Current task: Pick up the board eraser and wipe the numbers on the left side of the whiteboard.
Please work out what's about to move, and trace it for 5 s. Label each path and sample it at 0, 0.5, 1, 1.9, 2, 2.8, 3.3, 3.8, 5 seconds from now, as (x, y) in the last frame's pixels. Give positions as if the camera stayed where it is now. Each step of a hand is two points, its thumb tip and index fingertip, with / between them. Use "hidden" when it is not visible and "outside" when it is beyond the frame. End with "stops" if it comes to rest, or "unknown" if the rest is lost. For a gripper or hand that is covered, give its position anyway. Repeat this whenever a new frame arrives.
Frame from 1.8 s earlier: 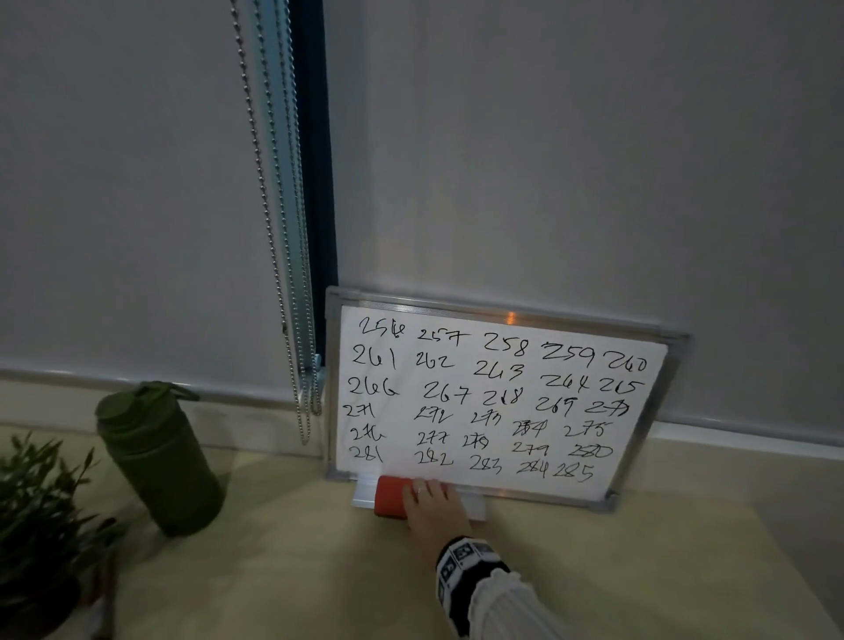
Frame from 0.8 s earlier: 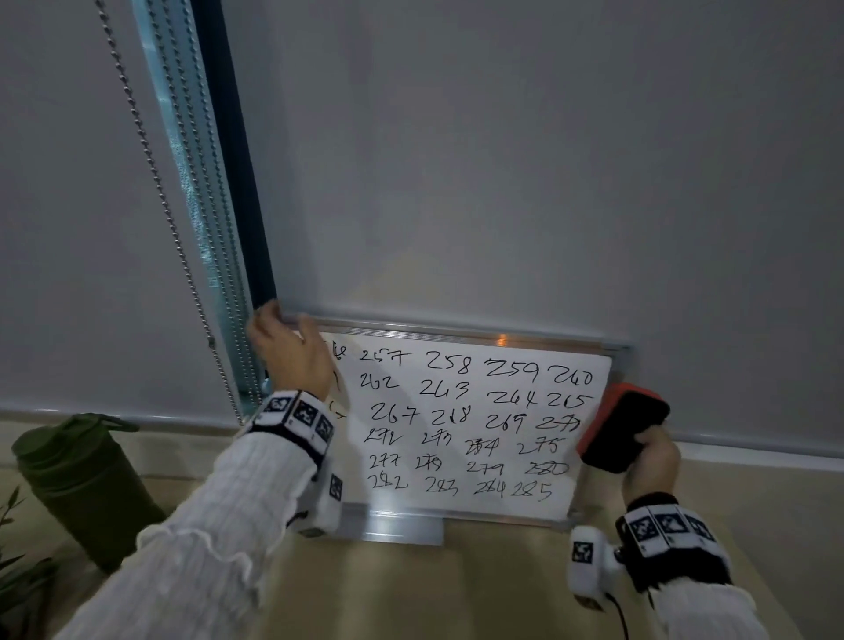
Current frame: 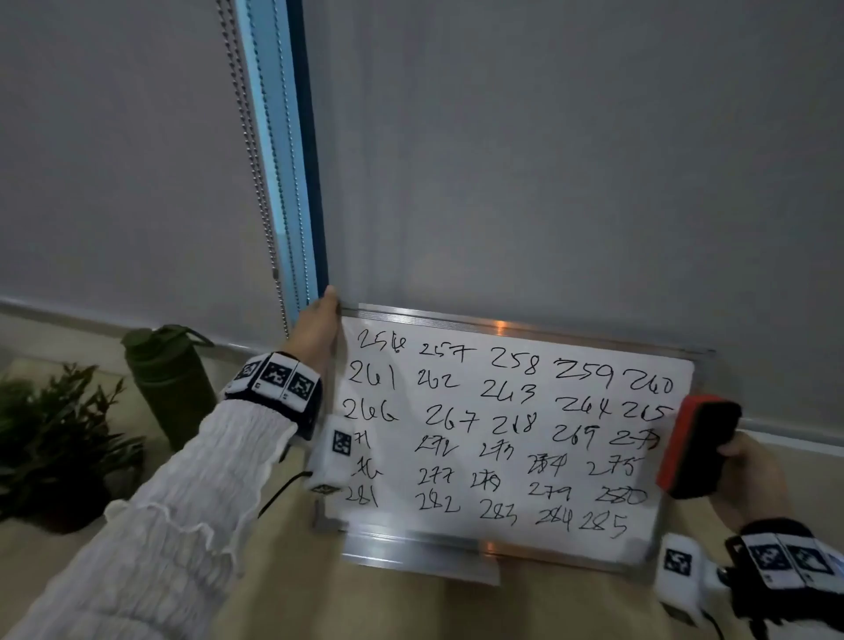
red and black board eraser: (699, 446) (534, 387) (380, 364) (357, 446) (355, 454) (361, 450) (360, 514) (371, 499) (398, 355)
small metal-framed whiteboard: (504, 438) (512, 439) (519, 435) (513, 433) (513, 434) (519, 435) (517, 432) (523, 434) (529, 437)
left hand: (334, 279)/(356, 308) (339, 295)/(357, 319) (337, 303)/(353, 318) (337, 308)/(348, 314) (324, 320)/(327, 311) (338, 307)/(347, 313) (347, 303)/(355, 318) stops
right hand: (727, 441)/(673, 394) (522, 383)/(538, 342) (382, 405)/(378, 350) unknown

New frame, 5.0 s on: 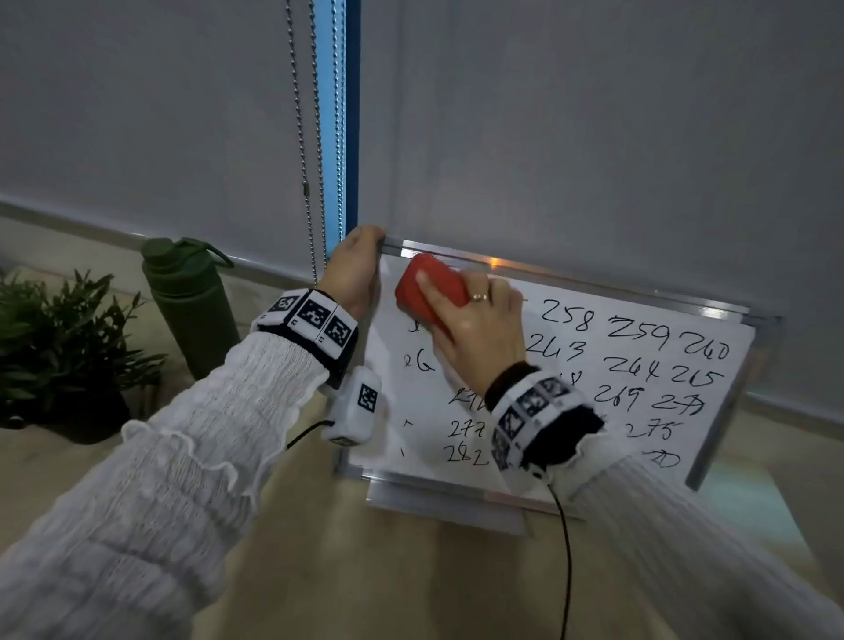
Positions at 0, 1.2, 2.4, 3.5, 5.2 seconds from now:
red and black board eraser: (431, 290) (446, 308) (410, 388) hidden (479, 313)
right hand: (436, 328)/(428, 273) (446, 345)/(439, 293) (426, 423)/(397, 380) unknown

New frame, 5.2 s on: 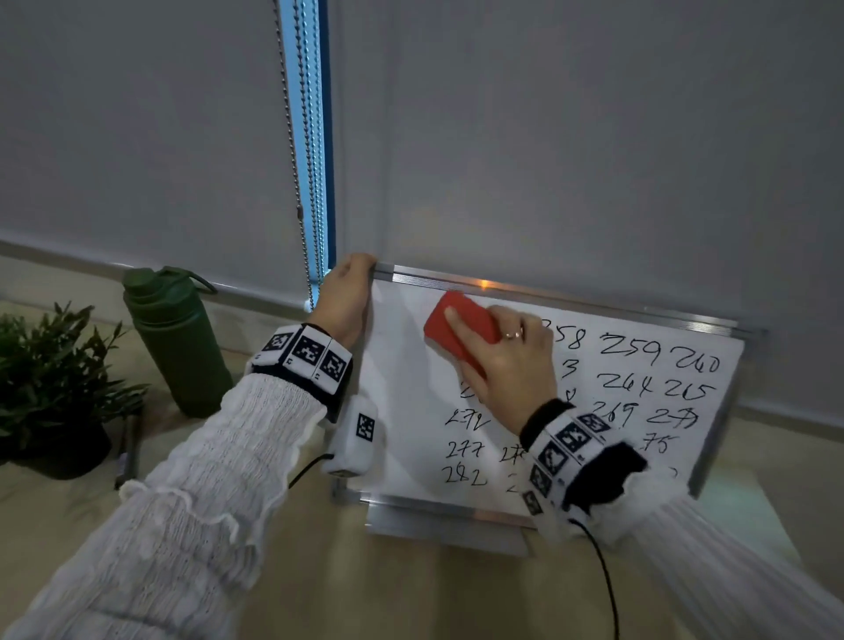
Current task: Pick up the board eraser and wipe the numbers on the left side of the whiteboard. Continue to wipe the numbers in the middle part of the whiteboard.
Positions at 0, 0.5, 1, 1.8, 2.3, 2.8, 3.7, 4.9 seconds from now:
red and black board eraser: (462, 330) (439, 384) (478, 404) (476, 380) (472, 416) (469, 418) (496, 365) (508, 351)
small metal-framed whiteboard: (538, 402) (536, 404) (539, 405) (531, 402) (529, 398) (528, 386) (529, 392) (525, 400)
right hand: (455, 376)/(450, 321) (445, 419)/(426, 368) (478, 434)/(466, 386) (477, 411)/(463, 364) (483, 443)/(459, 404) (479, 443)/(458, 400) (497, 390)/(484, 348) (501, 384)/(503, 334)

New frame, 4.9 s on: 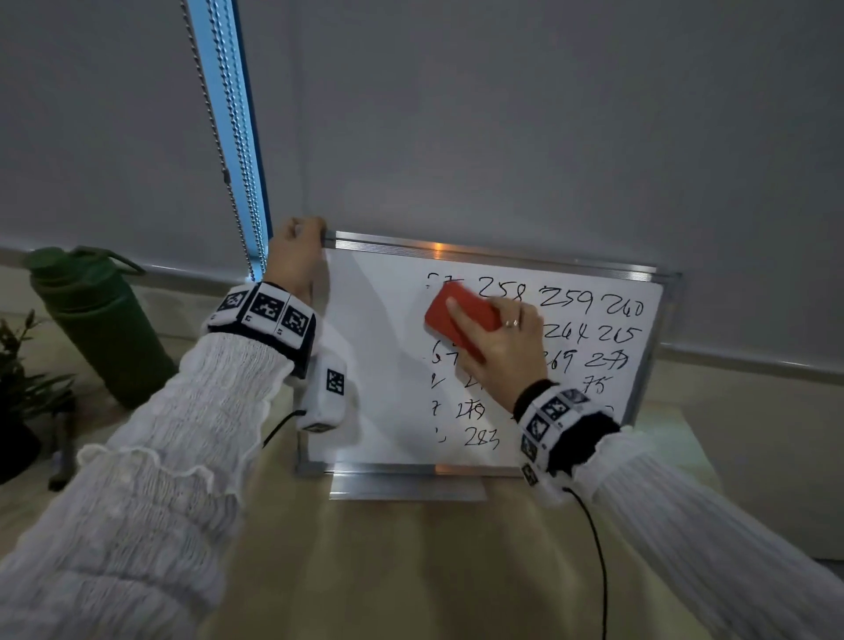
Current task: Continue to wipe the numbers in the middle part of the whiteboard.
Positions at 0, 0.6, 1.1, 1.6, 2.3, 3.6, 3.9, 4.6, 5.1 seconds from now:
red and black board eraser: (460, 317) (451, 308) (445, 362) (451, 369) (469, 336) (469, 376) (475, 380) (500, 250) (482, 279)
small metal-framed whiteboard: (477, 360) (478, 360) (480, 359) (478, 357) (484, 357) (483, 360) (480, 359) (458, 351) (457, 345)
left hand: (319, 221)/(330, 232) (322, 222)/(331, 233) (322, 223)/(328, 230) (320, 219)/(333, 228) (323, 221)/(336, 231) (328, 228)/(337, 232) (330, 227)/(337, 231) (270, 200)/(285, 217) (423, 218)/(398, 245)
right hand: (456, 348)/(454, 300) (447, 340)/(445, 289) (452, 388)/(435, 344) (465, 392)/(438, 355) (474, 357)/(457, 323) (479, 398)/(455, 363) (485, 405)/(462, 365) (491, 254)/(490, 196) (466, 314)/(489, 240)

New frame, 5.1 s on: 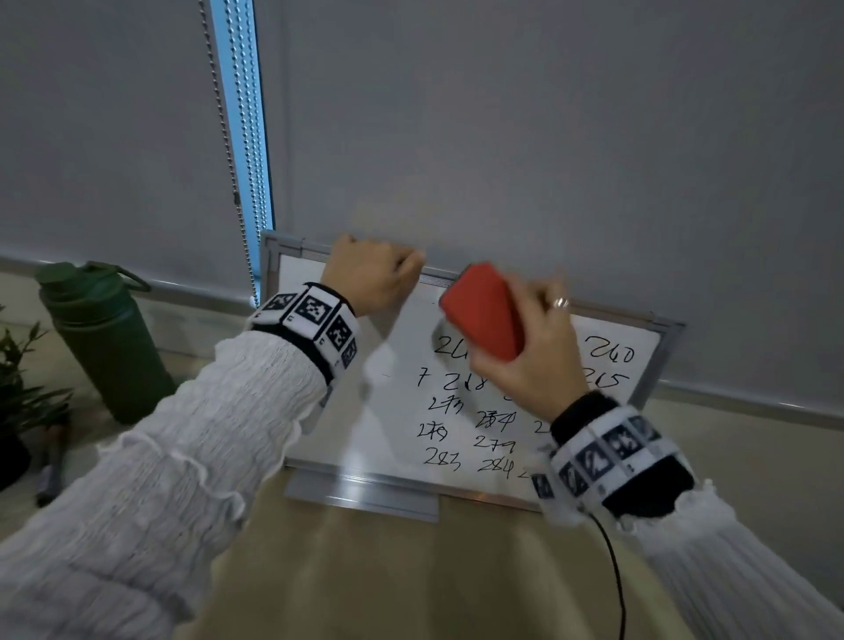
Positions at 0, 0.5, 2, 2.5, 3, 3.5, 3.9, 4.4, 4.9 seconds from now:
red and black board eraser: (483, 311) (461, 357) (481, 321) (471, 345) (436, 403) (428, 454) (439, 429) (442, 465) (446, 472)
small metal-framed whiteboard: (456, 375) (454, 371) (448, 364) (443, 362) (441, 362) stops
left hand: (426, 248)/(401, 273) (413, 245)/(406, 275) (406, 246)/(402, 270) (404, 245)/(397, 271) (401, 244)/(396, 269) stops
right hand: (466, 346)/(491, 273) (458, 383)/(460, 332) (471, 346)/(480, 296) (472, 376)/(471, 323) (449, 421)/(428, 383) (454, 468)/(415, 440) (456, 448)/(425, 417) (466, 471)/(430, 451) (471, 489)/(436, 469)

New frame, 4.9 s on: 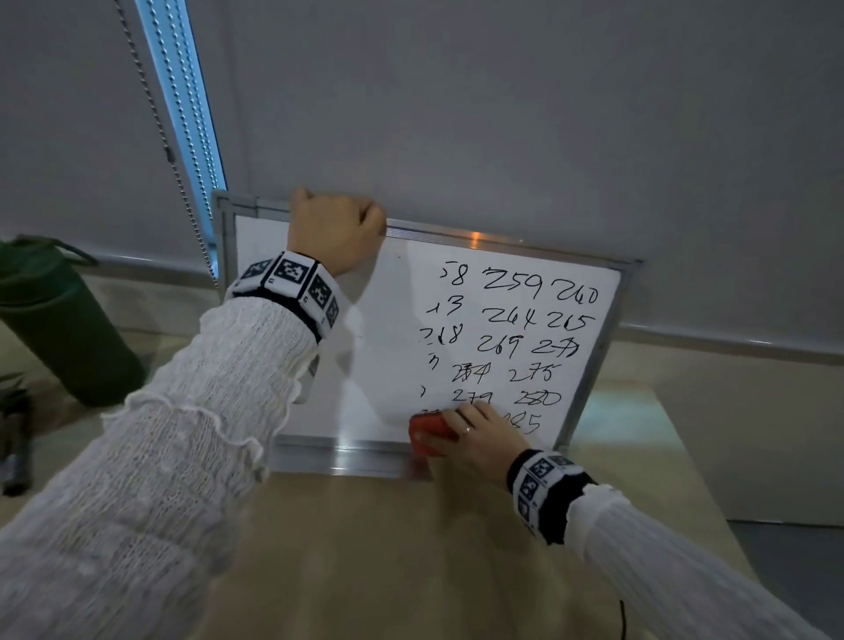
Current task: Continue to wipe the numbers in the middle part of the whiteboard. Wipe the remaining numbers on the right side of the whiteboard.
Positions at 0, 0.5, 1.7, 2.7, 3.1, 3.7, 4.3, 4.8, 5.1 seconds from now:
red and black board eraser: (434, 434) (429, 378) (438, 323) (433, 373) (438, 358) (442, 355) (440, 384) (455, 368) (457, 339)
small metal-framed whiteboard: (417, 330) (409, 330) (407, 338) stops
left hand: (368, 200)/(371, 229) (363, 201)/(364, 229) (434, 214)/(414, 239) stops
right hand: (460, 448)/(424, 432) (446, 394)/(414, 364) (440, 353)/(433, 303) (443, 400)/(427, 355) (447, 388)/(432, 340) (454, 388)/(433, 338) (457, 403)/(426, 369) (469, 387)/(440, 356) (462, 371)/(448, 323)

